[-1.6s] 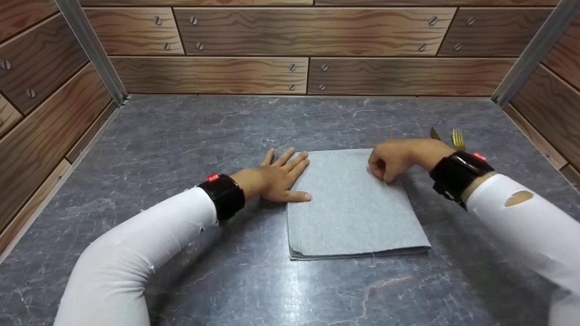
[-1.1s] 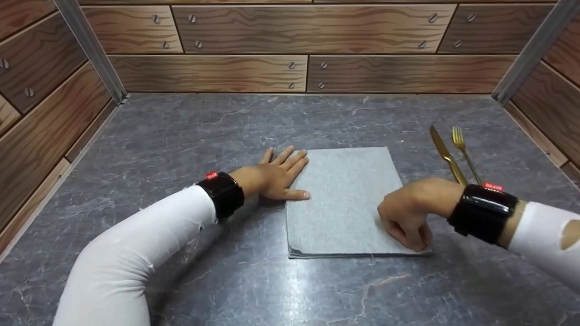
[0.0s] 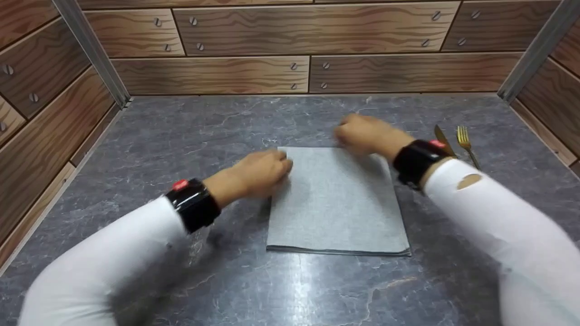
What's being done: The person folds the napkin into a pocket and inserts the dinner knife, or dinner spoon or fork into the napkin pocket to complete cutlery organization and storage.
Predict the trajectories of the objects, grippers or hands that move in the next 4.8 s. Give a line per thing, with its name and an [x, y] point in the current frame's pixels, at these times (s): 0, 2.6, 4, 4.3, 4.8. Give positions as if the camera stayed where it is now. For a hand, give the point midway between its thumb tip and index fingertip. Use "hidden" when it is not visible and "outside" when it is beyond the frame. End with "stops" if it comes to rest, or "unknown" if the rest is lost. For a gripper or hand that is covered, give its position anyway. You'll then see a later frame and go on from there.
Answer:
left hand: [295, 182] [290, 259] [282, 254] stops
right hand: [352, 152] [336, 174] [365, 150] [362, 150] [368, 154]

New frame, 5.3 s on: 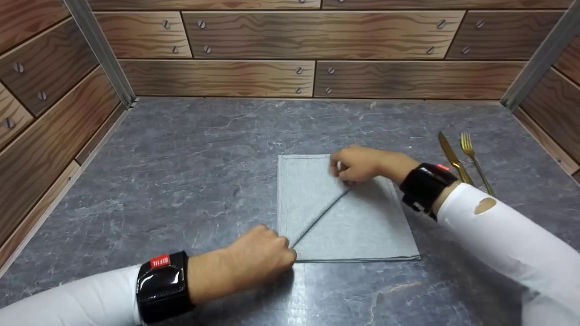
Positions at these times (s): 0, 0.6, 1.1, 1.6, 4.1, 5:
light grey cloth napkin: [340, 207] [338, 188] [340, 207] [339, 207] [300, 208] [305, 209]
left hand: [288, 260] [289, 254] [290, 261] [289, 263] [284, 153] [278, 159]
right hand: [345, 182] [304, 232] unknown

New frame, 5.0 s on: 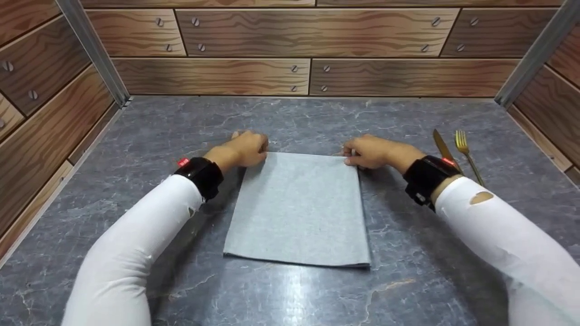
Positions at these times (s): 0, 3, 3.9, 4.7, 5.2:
left hand: [274, 158] [287, 262] [307, 239] [290, 248] [260, 239]
right hand: [353, 166] [388, 263] [350, 260] [379, 255] [379, 248]

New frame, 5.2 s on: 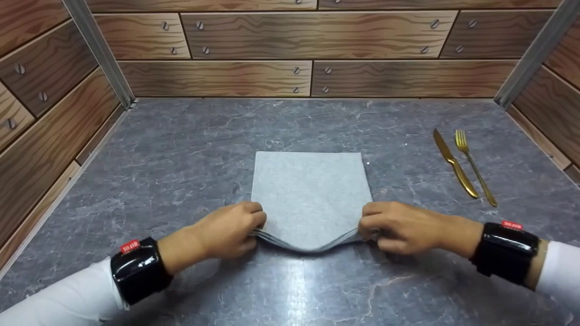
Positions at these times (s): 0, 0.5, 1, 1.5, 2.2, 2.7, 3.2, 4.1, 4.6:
light grey cloth napkin: [311, 201] [311, 199] [312, 186] stops
left hand: [264, 237] [264, 230] [271, 194] [266, 189] [266, 191] [265, 191] [273, 169] [277, 174] [272, 173]
right hand: [381, 244] [377, 242] [369, 201] [366, 191] [365, 186] [367, 189] [369, 176] [367, 167] [356, 168]

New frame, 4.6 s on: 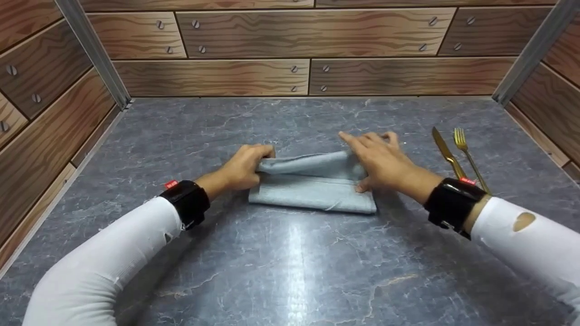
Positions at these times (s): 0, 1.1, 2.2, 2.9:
left hand: [271, 173] [278, 169] [277, 173] [279, 189]
right hand: [355, 167] [358, 181] [367, 187] [355, 203]

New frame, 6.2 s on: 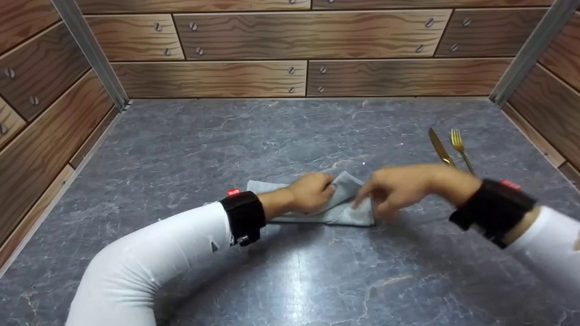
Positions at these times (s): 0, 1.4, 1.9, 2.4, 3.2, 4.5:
light grey cloth napkin: [332, 205] [313, 201] [312, 200] [318, 203] [312, 209] [313, 210]
left hand: [341, 195] [357, 220] [357, 228] [312, 221] [267, 225] [278, 220]
right hand: [368, 215] [378, 216] [374, 204] [374, 192] [372, 206] [377, 188]

